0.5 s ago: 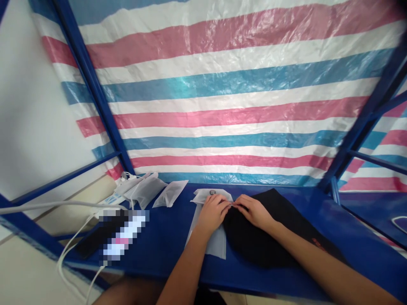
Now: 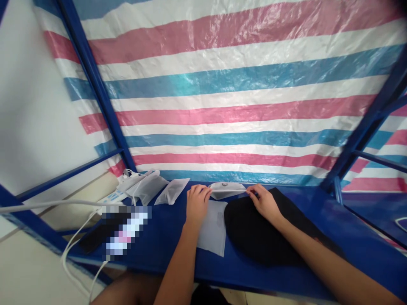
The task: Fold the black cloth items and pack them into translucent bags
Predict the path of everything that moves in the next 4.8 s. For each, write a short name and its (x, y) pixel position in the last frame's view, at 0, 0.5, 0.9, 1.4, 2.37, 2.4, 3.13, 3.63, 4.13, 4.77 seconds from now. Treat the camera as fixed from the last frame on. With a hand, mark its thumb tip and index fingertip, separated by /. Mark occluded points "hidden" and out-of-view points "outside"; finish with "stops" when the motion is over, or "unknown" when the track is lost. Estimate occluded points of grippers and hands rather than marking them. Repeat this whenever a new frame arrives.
translucent bag with white label: (227, 190) (227, 190) (225, 191) (229, 190) (235, 191) (235, 191) (240, 199) (238, 198) (232, 198) (205, 186)
small folded black cloth: hidden (230, 195) (232, 197) (236, 192) (234, 195) (234, 195) (240, 200) (240, 200) (238, 203) (240, 203)
left hand: (211, 192)/(213, 191) (216, 197)/(222, 194) (221, 199)/(228, 196) (221, 196)/(216, 183) (220, 191)/(227, 196) (221, 191)/(227, 196) (226, 195)/(229, 203) (221, 192)/(219, 205) (216, 191)/(216, 203) (192, 183)/(196, 195)
right hand: (248, 192)/(246, 193) (241, 203)/(236, 199) (238, 205)/(233, 201) (244, 194)/(243, 182) (247, 193)/(236, 194) (247, 193)/(237, 194) (236, 205)/(233, 196) (238, 205)/(233, 196) (237, 209)/(233, 203) (245, 213)/(236, 203)

